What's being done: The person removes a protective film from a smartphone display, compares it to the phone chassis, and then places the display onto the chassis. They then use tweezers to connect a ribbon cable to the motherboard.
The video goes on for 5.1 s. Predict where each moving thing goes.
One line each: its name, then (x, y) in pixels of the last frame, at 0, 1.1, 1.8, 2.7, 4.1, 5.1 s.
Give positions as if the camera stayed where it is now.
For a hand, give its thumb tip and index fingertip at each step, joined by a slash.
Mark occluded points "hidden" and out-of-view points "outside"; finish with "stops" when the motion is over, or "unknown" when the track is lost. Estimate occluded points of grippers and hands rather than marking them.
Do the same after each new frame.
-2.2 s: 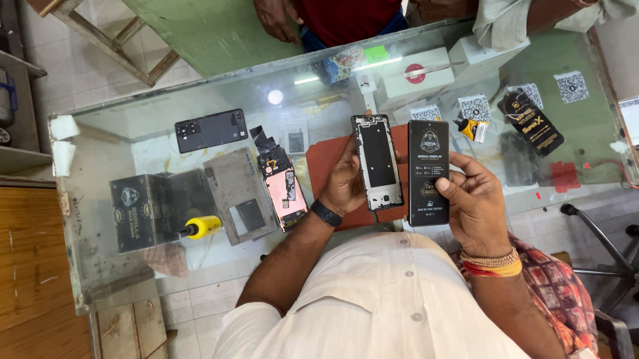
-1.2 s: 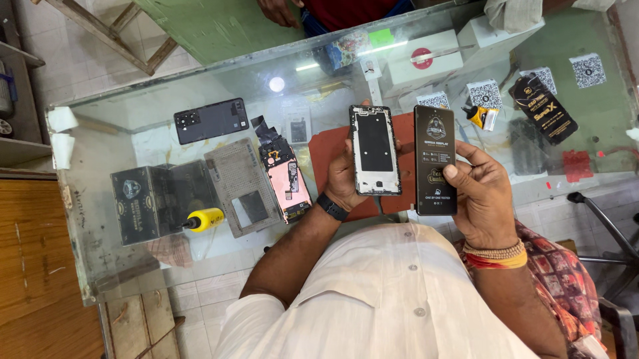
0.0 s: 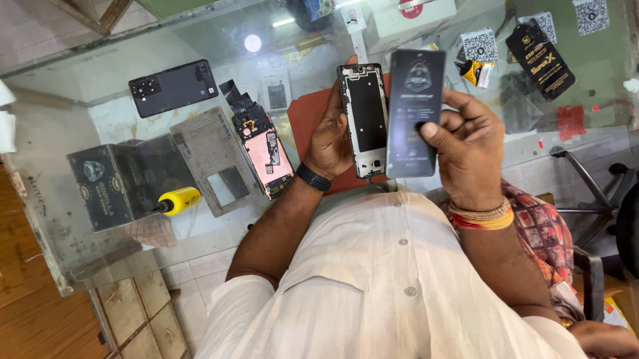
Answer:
black smartphone display with printed film: (414, 114) (398, 119) (397, 120) stops
left hand: (343, 116)/(353, 60) (357, 119)/(360, 63) (359, 119)/(362, 62) (362, 121)/(367, 63) (366, 121)/(371, 62) (369, 120)/(369, 62)
right hand: (426, 125)/(434, 91) (407, 130)/(415, 97) (405, 131)/(413, 99) (406, 129)/(413, 98) (407, 129)/(412, 97) (400, 130)/(406, 105)

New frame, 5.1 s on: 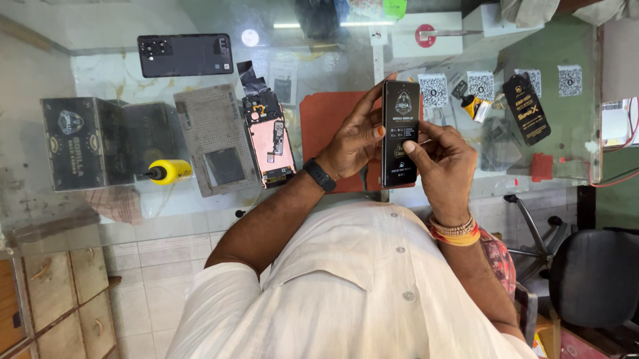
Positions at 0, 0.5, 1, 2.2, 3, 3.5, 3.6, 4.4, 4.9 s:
black smartphone display with printed film: (401, 134) (400, 133) (398, 134) (385, 120) (383, 114) (390, 113) (391, 114) (388, 131) (383, 119)
open phone chassis with battery and motherboard: (384, 134) (384, 133) (383, 133) (377, 121) (377, 116) hidden hidden hidden hidden
left hand: (384, 129)/(388, 77) (383, 129)/(389, 79) (381, 127)/(388, 78) (376, 115)/(370, 69) (379, 116)/(365, 64) (388, 134)/(380, 71) (388, 135)/(380, 71) (387, 158)/(383, 74) (371, 132)/(373, 71)
right hand: (406, 145)/(415, 124) (405, 145)/(414, 125) (403, 146)/(413, 125) (389, 167)/(392, 142) (379, 164)/(396, 132) (390, 151)/(394, 115) (390, 150)/(393, 116) (413, 148)/(403, 134) (410, 145)/(402, 132)

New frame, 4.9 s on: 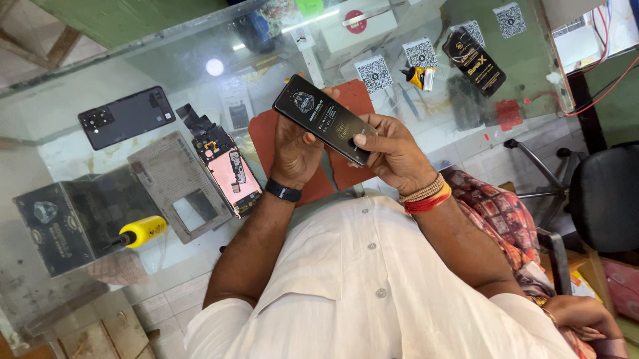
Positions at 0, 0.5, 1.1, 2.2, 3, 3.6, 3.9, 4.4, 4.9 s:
black smartphone display with printed film: (324, 120) (336, 114) (343, 127) (342, 135) (347, 138) (343, 140) stops
left hand: (313, 137)/(302, 76) (290, 115)/(298, 84) (322, 127)/(319, 100) (316, 131)/(309, 117) (314, 138)/(314, 124) (313, 137)/(313, 125) (310, 143)/(309, 128) stops
right hand: (357, 136)/(349, 125) (359, 133)/(360, 121) (364, 134)/(371, 128) (370, 146)/(373, 132) (372, 150)/(373, 136) stops

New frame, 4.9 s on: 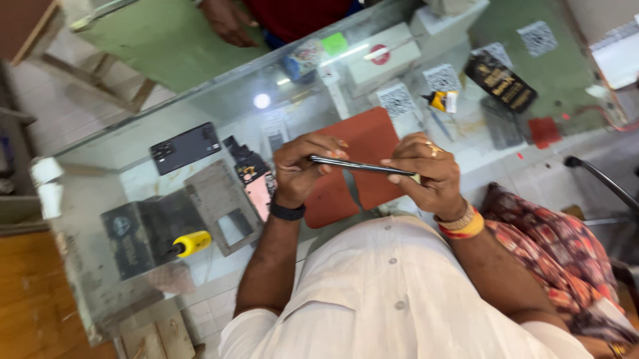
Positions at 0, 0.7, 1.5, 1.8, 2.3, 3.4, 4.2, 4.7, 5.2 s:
black smartphone display with printed film: (361, 168) (362, 161) (364, 152) (363, 154) (364, 152) hidden hidden hidden hidden
open phone chassis with battery and motherboard: (361, 165) (365, 152) hidden hidden hidden (353, 149) (369, 152) (360, 160) (360, 161)
left hand: (329, 169)/(333, 157) (334, 151)/(333, 145) (343, 130)/(344, 134) (341, 132)/(343, 137) (342, 131)/(342, 135) (346, 157)/(347, 150) (366, 161)/(362, 132) (356, 169)/(351, 144) (353, 163)/(346, 140)
right hand: (388, 177)/(387, 163) (390, 166)/(388, 155) (395, 147)/(389, 152) (392, 148)/(386, 154) (387, 163)/(383, 150) (376, 176)/(368, 167) (422, 159)/(435, 136) (405, 169)/(411, 149) (377, 185)/(364, 180)

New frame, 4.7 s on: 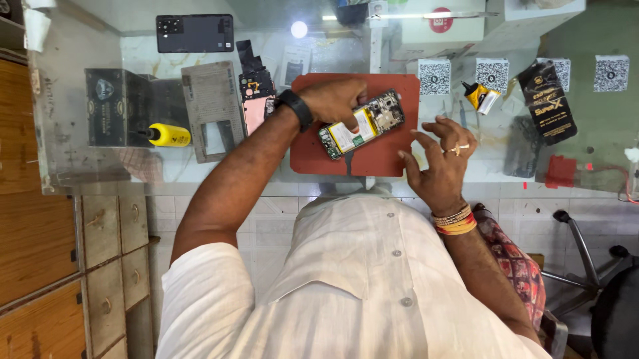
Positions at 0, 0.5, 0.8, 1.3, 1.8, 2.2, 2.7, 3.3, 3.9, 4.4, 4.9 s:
left hand: (353, 132)/(360, 104) (352, 125)/(356, 98) (359, 108)/(369, 80) (370, 95)/(371, 83) (355, 120)/(347, 89) stops
right hand: (399, 151)/(413, 133) (364, 154)/(354, 144) (362, 149)/(353, 142) (356, 152)/(352, 148) (341, 155)/(336, 153) (341, 154)/(336, 154) (343, 160)/(333, 155) (342, 160)/(330, 153) (339, 162)/(328, 154) (340, 164)/(329, 153) (332, 162)/(327, 157)

